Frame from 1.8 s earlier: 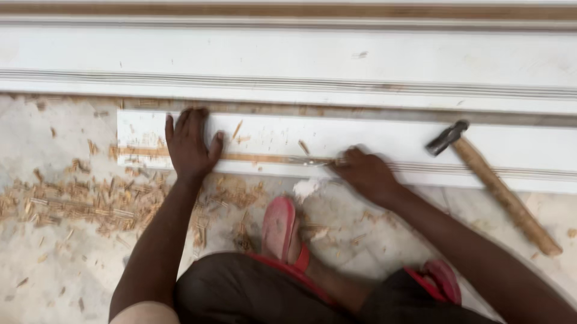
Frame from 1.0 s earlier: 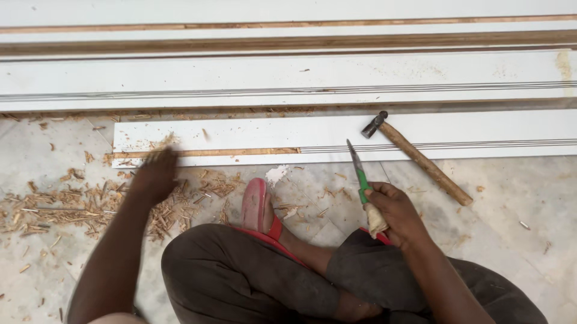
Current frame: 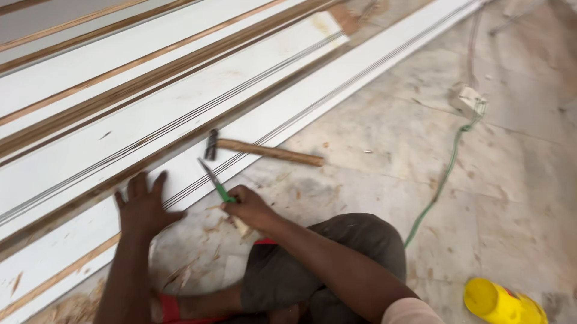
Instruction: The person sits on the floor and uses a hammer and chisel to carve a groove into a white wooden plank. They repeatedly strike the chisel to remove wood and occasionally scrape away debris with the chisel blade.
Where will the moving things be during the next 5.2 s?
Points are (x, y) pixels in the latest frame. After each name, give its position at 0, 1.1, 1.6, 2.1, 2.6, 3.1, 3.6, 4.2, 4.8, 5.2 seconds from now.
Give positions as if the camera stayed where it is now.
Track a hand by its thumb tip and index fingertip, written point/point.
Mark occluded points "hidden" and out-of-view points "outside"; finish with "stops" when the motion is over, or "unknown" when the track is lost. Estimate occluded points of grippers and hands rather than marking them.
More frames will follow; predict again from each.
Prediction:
ball-peen hammer with wooden handle: (258, 150) (258, 150) (243, 171) (224, 183) (220, 192) (197, 246) (196, 243) (188, 242) (286, 185) (305, 156)
narrow green chisel with pale wooden handle: (225, 196) (217, 221) (111, 205) (120, 205) (135, 203) stops
white plank with partly carved groove: (243, 144) (184, 193) stops
left hand: (185, 217)/(163, 173) (230, 244)/(229, 213) (127, 201)/(122, 189) (136, 203)/(131, 191) (151, 208)/(145, 189) (158, 210)/(149, 195) (158, 211)/(151, 196) (157, 209)/(152, 199) (155, 208)/(150, 199) (155, 207)/(148, 196)
right hand: (223, 205)/(226, 199) (230, 216)/(222, 215) (270, 190)/(273, 174) (250, 205)/(258, 195) (230, 239)/(234, 219) (222, 284)/(228, 260) (218, 281)/(223, 253) (214, 278)/(220, 264) (246, 257)/(252, 249) (272, 238)/(278, 226)

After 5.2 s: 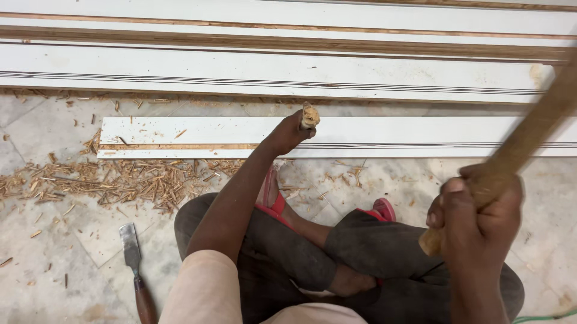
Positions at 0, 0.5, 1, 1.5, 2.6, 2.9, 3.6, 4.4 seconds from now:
ball-peen hammer with wooden handle: (532, 131) (519, 138) (446, 153) (397, 167) (381, 176) (382, 176) (392, 171) (354, 190)
narrow green chisel with pale wooden handle: (307, 122) (313, 126) (320, 131) (286, 124) (306, 128) (306, 129) (311, 133) (290, 118)
left hand: (314, 132)/(313, 122) (318, 138)/(315, 127) (318, 140)/(316, 133) (288, 134)/(285, 123) (310, 136)/(305, 128) (309, 137)/(306, 129) (311, 141)/(310, 133) (291, 126)/(285, 121)
right hand: (444, 186)/(449, 183) (419, 188)/(425, 185) (391, 202)/(395, 197) (372, 202)/(373, 200) (365, 205)/(365, 201) (366, 205)/(366, 202) (365, 210)/(367, 202) (346, 215)/(346, 213)

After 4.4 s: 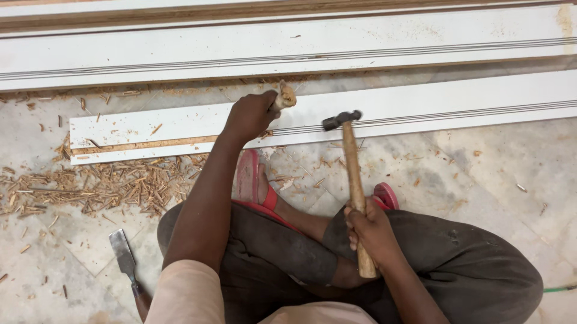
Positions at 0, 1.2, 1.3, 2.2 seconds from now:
ball-peen hammer with wooden handle: (355, 183) (359, 175) (358, 174) (334, 159)
left hand: (279, 113)/(272, 108) (285, 113)/(282, 106) (283, 113)/(283, 105) (289, 120)/(282, 112)
right hand: (347, 213)/(347, 209) (348, 206)/(351, 205) (348, 206)/(351, 206) (341, 203)/(351, 192)

